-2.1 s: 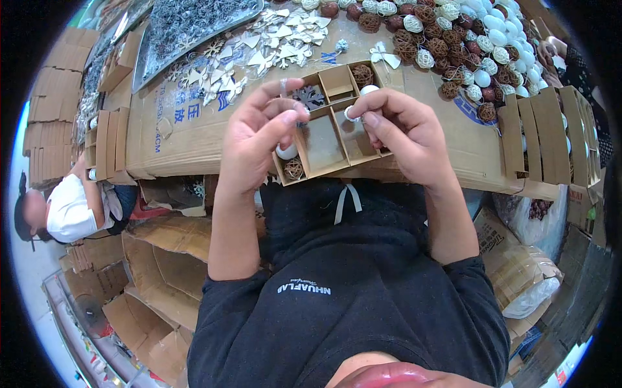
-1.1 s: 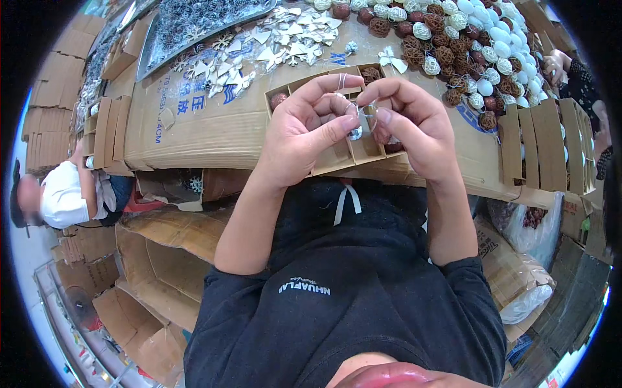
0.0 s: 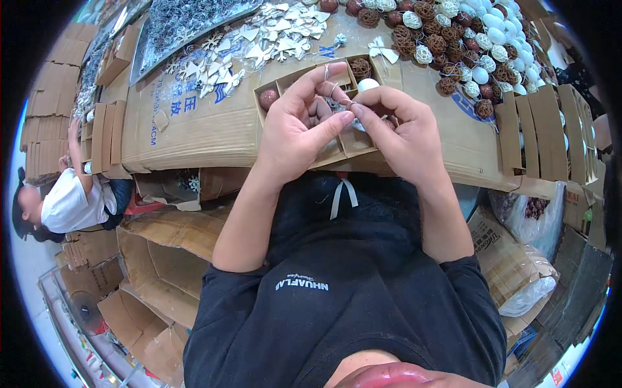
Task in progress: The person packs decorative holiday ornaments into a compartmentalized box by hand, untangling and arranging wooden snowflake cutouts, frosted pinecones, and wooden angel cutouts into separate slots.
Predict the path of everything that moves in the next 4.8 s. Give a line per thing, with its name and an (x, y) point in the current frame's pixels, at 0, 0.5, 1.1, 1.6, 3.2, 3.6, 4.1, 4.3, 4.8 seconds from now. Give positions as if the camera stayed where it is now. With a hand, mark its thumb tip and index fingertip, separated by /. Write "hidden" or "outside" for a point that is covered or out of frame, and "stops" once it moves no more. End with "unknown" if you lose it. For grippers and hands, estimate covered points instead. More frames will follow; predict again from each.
bunch of frosted pinecones: (352, 118) (349, 121) (350, 120) (349, 120) (343, 154) (324, 129) (265, 70) (259, 85) (318, 87)
single frosted pinecone: (340, 40) (340, 40) (340, 40) (340, 40) (340, 40) (340, 40) (345, 57) (348, 66) (356, 97)
left hand: (348, 115)/(341, 68) (346, 108)/(339, 77) (351, 119)/(343, 77) (340, 107)/(336, 78) (346, 125)/(346, 130) (286, 96)/(306, 105) (201, 77)/(241, 48) (195, 87)/(235, 58) (311, 86)/(314, 68)
right hand: (359, 111)/(355, 106) (363, 112)/(365, 106) (361, 115)/(357, 114) (360, 112)/(363, 107) (357, 122)/(360, 115) (360, 118)/(362, 112) (328, 53)/(326, 40) (323, 53)/(325, 46) (315, 67)/(313, 65)

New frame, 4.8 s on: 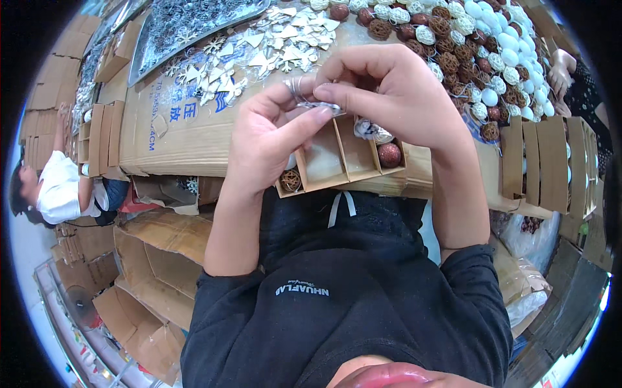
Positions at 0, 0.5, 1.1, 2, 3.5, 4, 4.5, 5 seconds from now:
bunch of frosted pinecones: (326, 110) (329, 129) (339, 153) (336, 142) (342, 240) (316, 246) (299, 232) (368, 177)
single frosted pinecone: (365, 128) (356, 153) (345, 178) (343, 167) hidden hidden hidden hidden
left hand: (318, 110)/(322, 88) (306, 124)/(323, 128) (331, 172)/(328, 161) (347, 173)/(347, 114) (355, 241)/(349, 246) (339, 238)/(333, 256) (315, 189)/(313, 225) (359, 175)/(386, 144)
right hand: (324, 92)/(322, 87) (337, 119)/(323, 99) (351, 166)/(349, 155) (349, 153)/(355, 150) (364, 219)/(341, 206) (362, 254)/(364, 245) (366, 232)/(353, 219) (383, 148)/(350, 136)

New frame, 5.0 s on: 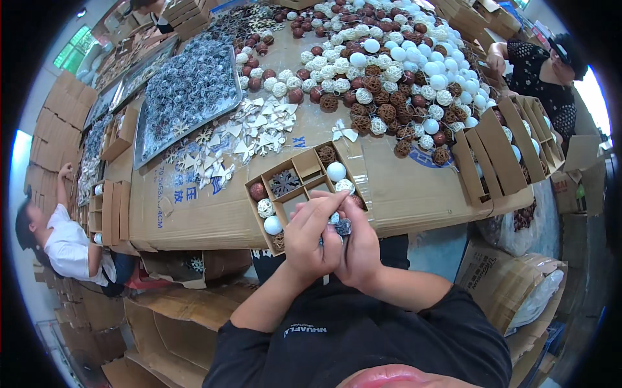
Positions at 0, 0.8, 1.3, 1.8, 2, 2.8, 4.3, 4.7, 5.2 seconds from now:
bunch of frosted pinecones: (339, 226) (325, 163) hidden hidden hidden (310, 169) stops
white wooden angel cutout: hidden hidden hidden hidden hidden (221, 175) (221, 175) (216, 161) (203, 171)
left hand: (327, 223)/(342, 195) (355, 221)/(304, 148) (255, 198)/(231, 177) (253, 199)/(241, 182) (253, 200)/(241, 183) (254, 200)/(244, 186) (229, 182)/(222, 171) (223, 174)/(220, 172) (181, 170)/(184, 165)
right hand: (344, 200)/(318, 197) (328, 134)/(318, 148) (298, 163)/(295, 155) (286, 207)/(274, 152) (285, 196)/(278, 150) (312, 193)/(318, 182) (337, 230)/(342, 174) (347, 237)/(347, 203) (389, 187)/(391, 168)

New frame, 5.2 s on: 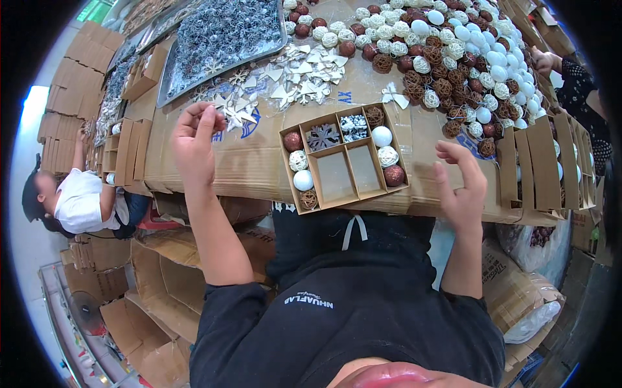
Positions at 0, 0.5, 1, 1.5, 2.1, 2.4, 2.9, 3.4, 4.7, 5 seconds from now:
white wooden angel cutout: (234, 112) (340, 176) (326, 195) (351, 193) (377, 183) (371, 185) (375, 177) (362, 187) (356, 185) (356, 185)
white wooden angel cutout: hidden hidden hidden hidden hidden hidden hidden hidden (246, 108) (267, 112)
left hand: (210, 109)/(213, 104) (314, 152)/(327, 148) (301, 156)/(315, 156) (338, 192)/(341, 183) (381, 205)/(384, 185) (360, 187)/(369, 172) (364, 167)/(366, 154) (352, 169)/(355, 160) (350, 194)/(353, 178) (281, 108)/(270, 101)
right hand: (435, 165)/(441, 146) (397, 194)/(401, 155) (340, 209)/(331, 172) (354, 189)/(359, 207) (400, 169)/(372, 189) (383, 184)/(368, 194) (411, 174)/(406, 176) (392, 173)/(395, 170) (389, 165)/(390, 159) (389, 165)/(390, 160)

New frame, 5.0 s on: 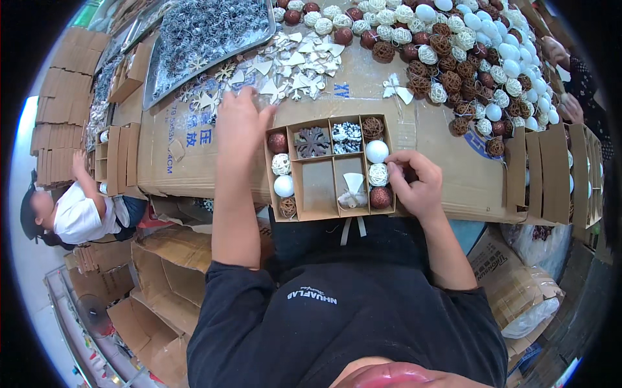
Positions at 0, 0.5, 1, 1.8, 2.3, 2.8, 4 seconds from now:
white wooden angel cutout: (254, 116) (320, 139) (366, 162) (357, 212) (360, 207) (350, 206) (346, 191)
left hand: (272, 105)/(260, 97) (291, 104)/(308, 113) (282, 135)/(301, 147) (357, 180)/(364, 183) (360, 189)/(365, 187) (372, 208)/(374, 197) (344, 197)/(347, 159)
right hand: (391, 165)/(392, 160) (389, 167)/(404, 142) (369, 170)/(365, 150) (371, 207)/(372, 202) (357, 213)/(372, 206) (360, 199)/(378, 186) (354, 177)/(349, 166)

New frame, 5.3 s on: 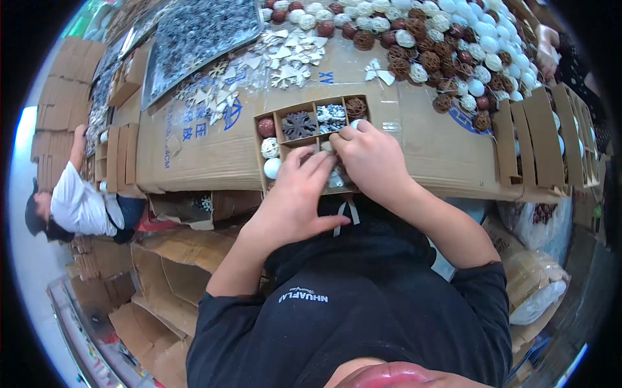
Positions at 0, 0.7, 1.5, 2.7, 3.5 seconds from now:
cardboard compartment box: (316, 145) (316, 145) (300, 150) hidden hidden
bunch of frosted pinecones: (331, 117) (331, 117) (310, 117) hidden hidden
white wooden angel cutout: (335, 173) (335, 155) (317, 162) hidden hidden
left hand: (341, 214)/(334, 157) (355, 204)/(345, 171) (312, 209)/(316, 200) (116, 84)/(116, 83) (187, 82)/(186, 68)
right hand: (344, 154)/(345, 149) (343, 150)/(350, 144) (393, 124)/(391, 136) (363, 136)/(373, 143) (365, 130)/(375, 139)

